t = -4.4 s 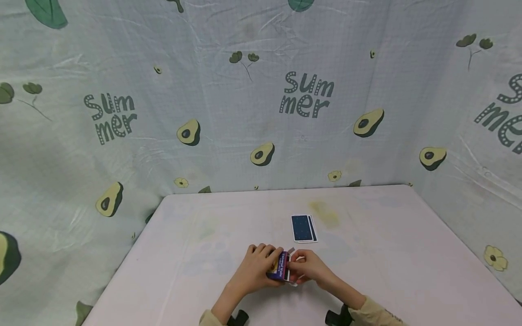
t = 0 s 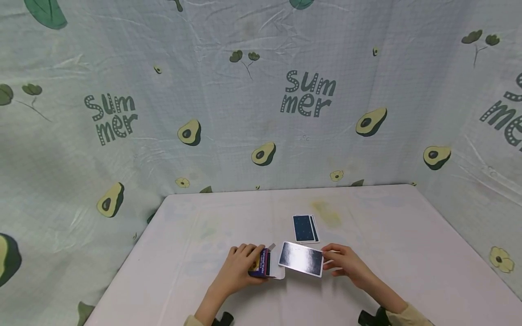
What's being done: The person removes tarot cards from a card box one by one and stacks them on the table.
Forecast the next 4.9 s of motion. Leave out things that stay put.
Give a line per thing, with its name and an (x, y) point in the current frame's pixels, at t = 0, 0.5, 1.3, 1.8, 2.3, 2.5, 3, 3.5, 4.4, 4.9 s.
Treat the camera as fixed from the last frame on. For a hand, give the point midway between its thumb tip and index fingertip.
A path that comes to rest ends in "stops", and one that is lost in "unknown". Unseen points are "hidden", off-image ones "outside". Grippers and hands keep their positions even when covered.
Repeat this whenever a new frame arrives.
blue-backed tarot card: (301, 259) (304, 253) (308, 243) (309, 235) (311, 232) (313, 231) (312, 228) (308, 227) stops
right hand: (318, 253) (321, 250) (323, 245) (324, 243) (322, 241) (322, 241) (320, 239) (316, 234) stops

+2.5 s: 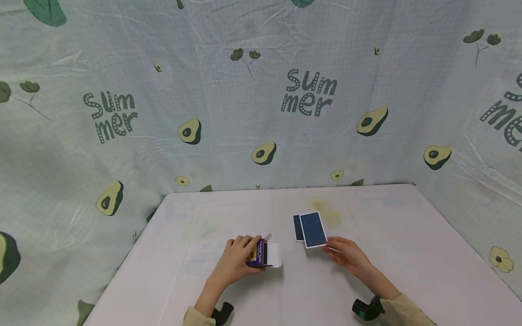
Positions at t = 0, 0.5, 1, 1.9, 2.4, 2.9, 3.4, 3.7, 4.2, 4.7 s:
blue-backed tarot card: (313, 230) (312, 228) (309, 226) (306, 226) stops
right hand: (322, 241) (320, 238) (316, 234) (313, 232) (312, 232) (314, 232) (314, 234) (307, 239) (297, 242) (286, 248)

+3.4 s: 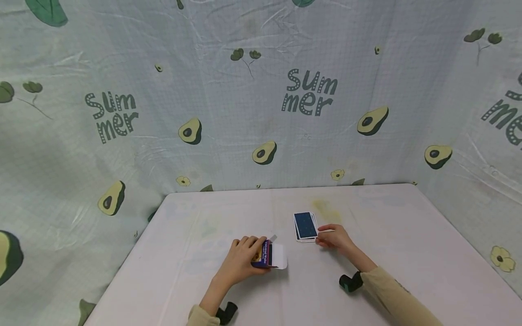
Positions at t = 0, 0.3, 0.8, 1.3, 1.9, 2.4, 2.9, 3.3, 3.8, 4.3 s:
purple tarot card box: (263, 254) (264, 254) (264, 254) (266, 256) (269, 258) (271, 261) stops
left hand: (265, 255) (266, 255) (266, 255) (268, 256) (271, 258) (273, 261) (275, 263) stops
right hand: (314, 234) (308, 238) (297, 241) (287, 247) (282, 254) (280, 257) (278, 261) stops

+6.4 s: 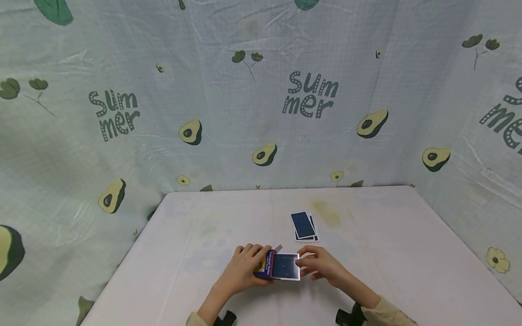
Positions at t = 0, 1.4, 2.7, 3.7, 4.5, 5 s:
purple tarot card box: (265, 264) (257, 260) (245, 251) (249, 254) stops
blue-backed tarot card: (285, 266) (289, 262) (301, 244) (307, 227) stops
left hand: (268, 265) (260, 261) (249, 250) (252, 254) stops
right hand: (292, 258) (304, 253) (317, 242) (318, 233) stops

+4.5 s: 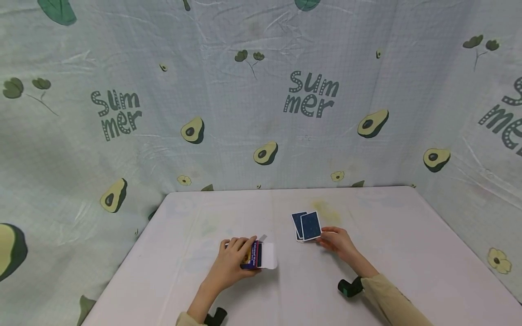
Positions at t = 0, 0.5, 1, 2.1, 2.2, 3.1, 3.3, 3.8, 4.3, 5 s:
purple tarot card box: (252, 254) (251, 256) (251, 255) (254, 258) (254, 258) (257, 259) (259, 258) (265, 258) (268, 259) (273, 260)
left hand: (255, 254) (254, 255) (255, 255) (257, 257) (258, 257) (260, 258) (263, 258) (268, 258) (273, 259) (275, 261)
right hand: (318, 232) (316, 232) (317, 232) (314, 234) (313, 235) (300, 243) (297, 244) (291, 246) (287, 253) (283, 257)

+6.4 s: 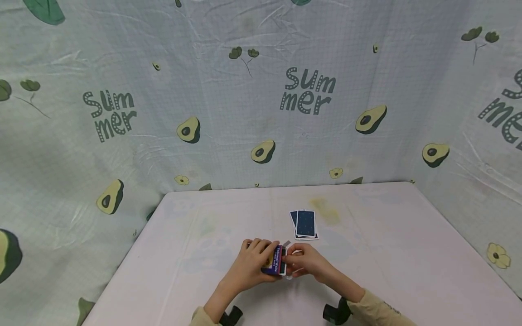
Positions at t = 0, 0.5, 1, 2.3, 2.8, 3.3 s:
purple tarot card box: (274, 260) (272, 259) (270, 259) (264, 260) (260, 260) (260, 258)
blue-backed tarot card: (284, 264) (283, 262) (283, 261) (287, 260) (289, 259) (292, 257)
left hand: (277, 260) (275, 259) (273, 260) (269, 261) (265, 261) (264, 259)
right hand: (281, 257) (281, 256) (283, 256) (296, 252) (302, 249) (305, 244)

